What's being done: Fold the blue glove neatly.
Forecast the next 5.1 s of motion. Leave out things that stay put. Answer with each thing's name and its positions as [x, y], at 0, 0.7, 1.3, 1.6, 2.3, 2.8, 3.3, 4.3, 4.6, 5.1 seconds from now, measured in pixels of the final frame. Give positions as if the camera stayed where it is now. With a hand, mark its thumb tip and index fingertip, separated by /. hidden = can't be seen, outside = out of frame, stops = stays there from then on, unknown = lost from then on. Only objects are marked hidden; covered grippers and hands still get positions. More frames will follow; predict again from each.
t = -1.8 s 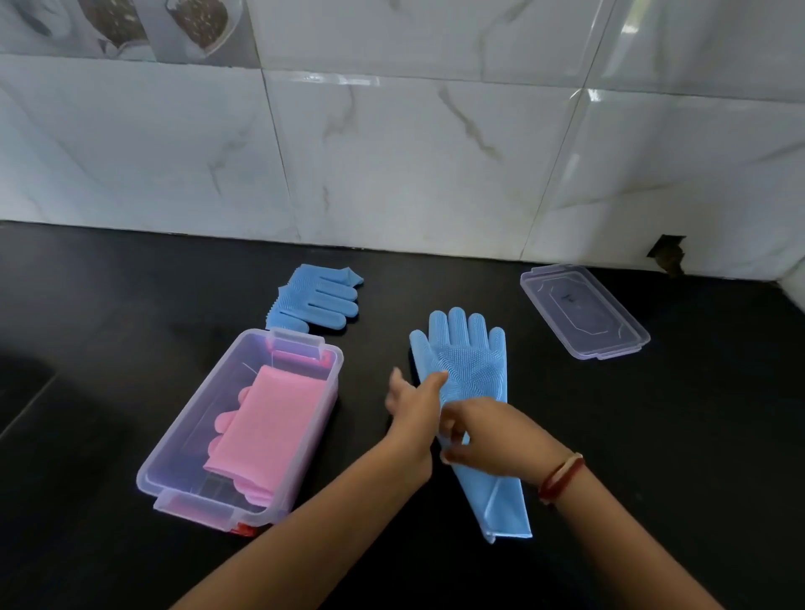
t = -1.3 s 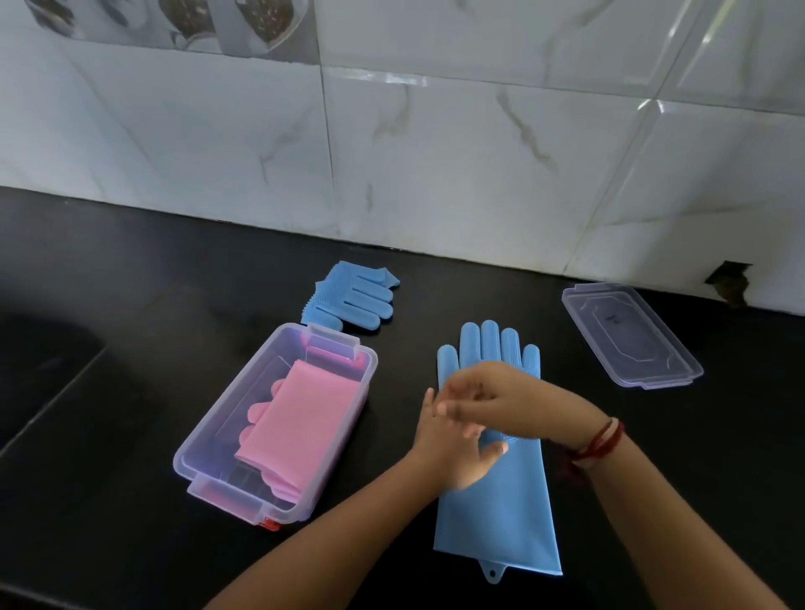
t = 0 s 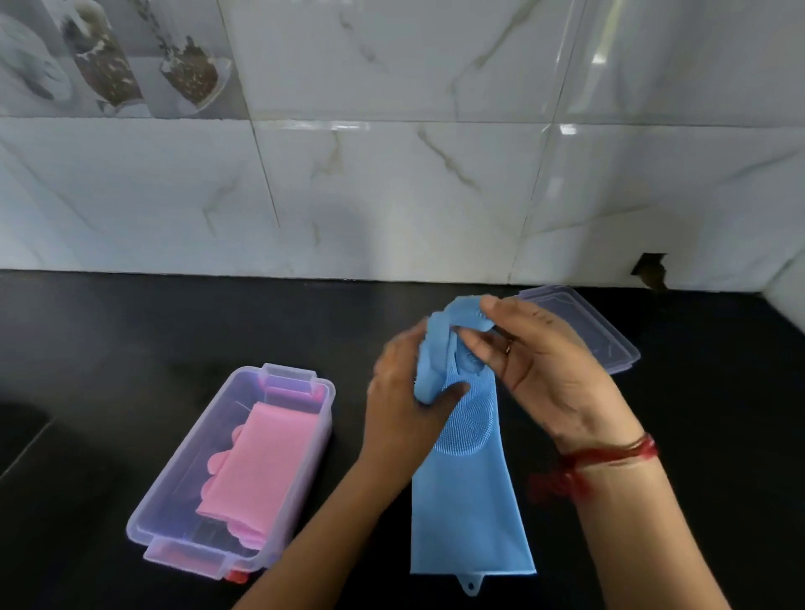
blue silicone glove: [450, 346] [466, 463] [466, 443] [463, 450] [460, 450] [455, 448] [456, 460] [451, 419] [452, 411] [446, 425]
blue silicone glove: [468, 465] [468, 465] [468, 465] [468, 465] [468, 465] [468, 465] [457, 470] [450, 431] [452, 422] [446, 434]
left hand: [468, 379]/[437, 330] [446, 407]/[440, 394] [433, 368]/[423, 347] [426, 380]/[402, 362] [413, 453]/[410, 430] [423, 459]/[410, 438] [413, 472]/[411, 460] [419, 493]/[405, 478] [422, 437]/[408, 451] [425, 458]/[404, 468]
right hand: [489, 305]/[478, 314] [478, 421]/[475, 407] [481, 404]/[487, 381] [480, 406]/[496, 388] [498, 439]/[490, 398] [480, 451]/[481, 407] [490, 483]/[486, 441] [495, 432]/[499, 454] [481, 423]/[484, 427] [483, 436]/[482, 436]

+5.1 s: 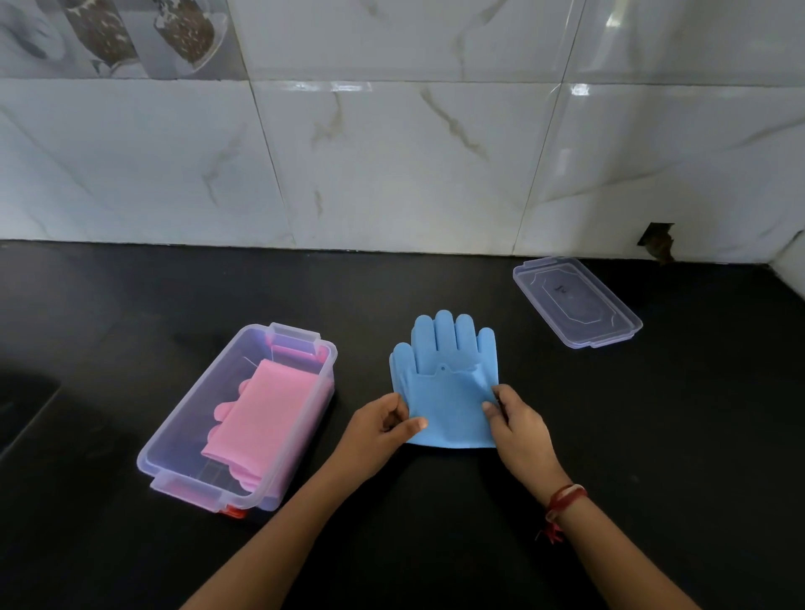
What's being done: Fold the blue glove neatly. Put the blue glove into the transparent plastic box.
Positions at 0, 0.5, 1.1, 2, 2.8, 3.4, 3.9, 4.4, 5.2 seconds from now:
blue silicone glove: [448, 387] [447, 389] [442, 390] [447, 390] [454, 354] [445, 339] [443, 356] [391, 308] [254, 391]
blue silicone glove: [448, 395] [448, 399] [444, 399] [448, 399] [454, 361] [445, 340] [443, 356] [393, 307] [257, 390]
left hand: [426, 420]/[407, 430] [421, 398]/[395, 391] [409, 382]/[398, 393] [383, 419]/[420, 390] [404, 340]/[403, 372] [431, 346]/[398, 348] [419, 368]/[408, 357] [362, 324]/[353, 302] [221, 402]/[213, 448]
right hand: [484, 401]/[483, 401] [475, 406]/[505, 369] [488, 384]/[479, 347] [512, 426]/[474, 390] [482, 402]/[474, 370] [480, 340]/[485, 359] [466, 353]/[466, 348] [423, 311]/[412, 286] [287, 350]/[290, 349]

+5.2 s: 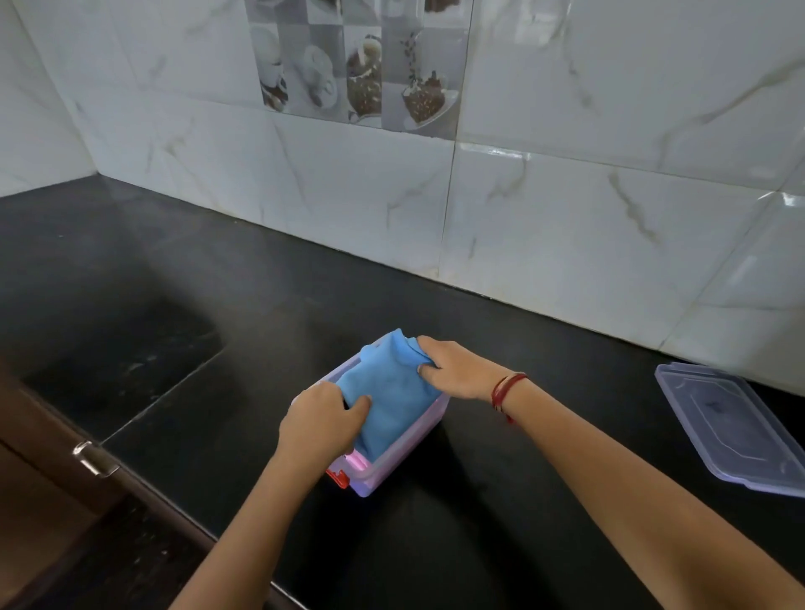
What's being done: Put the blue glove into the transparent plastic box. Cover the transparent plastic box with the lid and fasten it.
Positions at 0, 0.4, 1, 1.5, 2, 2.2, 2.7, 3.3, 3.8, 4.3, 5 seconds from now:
blue silicone glove: [387, 390] [382, 407] [383, 380] [388, 377] [365, 405] stops
blue silicone glove: [387, 390] [382, 406] [384, 379] [389, 375] [377, 404] [377, 404] [377, 404] [377, 404] [377, 404] hidden hidden
transparent plastic lid: [733, 428] [733, 428] [733, 428] [733, 428] [733, 428] [733, 428] [737, 425] [632, 464] [644, 472] [490, 387] [385, 394]
left hand: [361, 388]/[345, 424] [359, 391]/[331, 401] [401, 417]/[385, 362] [398, 424]/[385, 372] [454, 391]/[426, 335] [517, 410]/[485, 344] [649, 512]/[636, 442] [603, 501]/[626, 457] [595, 457]/[574, 450] [457, 341]/[448, 323] [330, 370]/[329, 356]
right hand: [422, 365]/[423, 366] [410, 374]/[423, 374] [389, 407]/[386, 374] [388, 404]/[382, 372] [522, 397]/[527, 366] [646, 425]/[662, 408] [688, 453]/[700, 444] [641, 502]/[637, 507] [685, 474]/[705, 487] [563, 363]/[557, 359] [447, 356]/[449, 350]

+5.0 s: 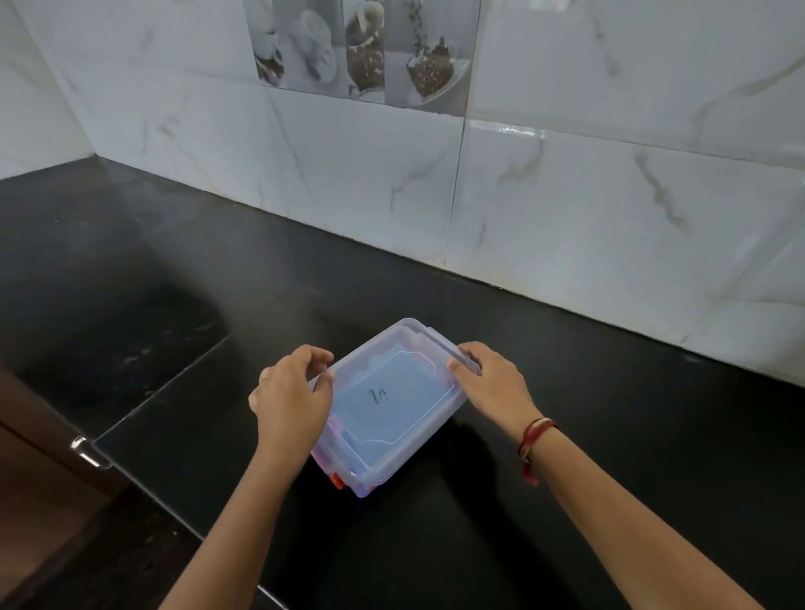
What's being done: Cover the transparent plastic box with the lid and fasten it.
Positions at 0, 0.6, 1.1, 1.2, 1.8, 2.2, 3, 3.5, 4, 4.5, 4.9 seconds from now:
transparent plastic box with red latches: [381, 413] [386, 410] [458, 422] [483, 431] [561, 476] [554, 469] [560, 478] [558, 477] [565, 480] stops
transparent plastic lid: [386, 395] [387, 397] [459, 412] [483, 421] [562, 465] [555, 460] [563, 468] [561, 466] [567, 470] stops
left hand: [327, 369]/[326, 354] [319, 373]/[328, 369] [410, 356]/[419, 359] [439, 361]/[447, 362] [515, 378]/[513, 404] [510, 377]/[514, 401] [496, 472]/[475, 430] [471, 428]/[472, 422] [486, 431]/[476, 406] [488, 431]/[472, 394] [499, 437]/[498, 392]
right hand: [453, 354]/[456, 347] [443, 362]/[440, 363] [519, 412]/[526, 377] [546, 430]/[567, 389] [661, 440]/[620, 443] [645, 428]/[606, 433] [625, 560]/[654, 484] [652, 527]/[632, 493] [649, 513]/[659, 472] [648, 507]/[659, 470] [636, 487]/[640, 463]

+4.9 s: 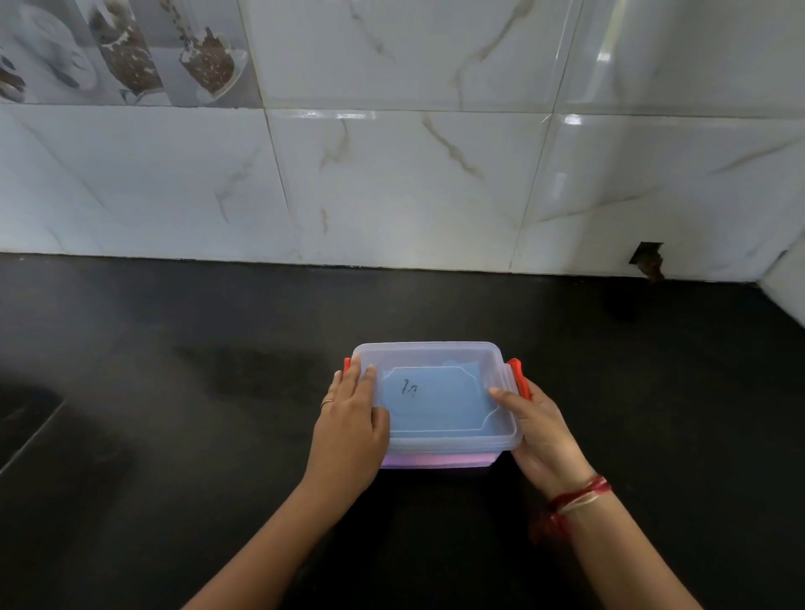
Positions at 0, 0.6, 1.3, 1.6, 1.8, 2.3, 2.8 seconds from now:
transparent plastic box with red latches: [434, 406] [432, 405] [432, 406] [451, 394] [473, 371] [514, 295] [512, 275]
transparent plastic lid: [434, 396] [432, 395] [431, 395] [451, 385] [474, 360] [516, 286] [514, 265]
left hand: [376, 395]/[367, 357] [378, 394]/[368, 356] [417, 405]/[394, 357] [437, 393]/[414, 346] [462, 367]/[440, 327] [509, 288]/[488, 263] [509, 266]/[490, 245]
right hand: [487, 389]/[489, 371] [493, 382]/[504, 357] [430, 399]/[449, 356] [454, 385]/[471, 350] [480, 361]/[496, 332] [523, 287]/[532, 268] [520, 262]/[533, 246]

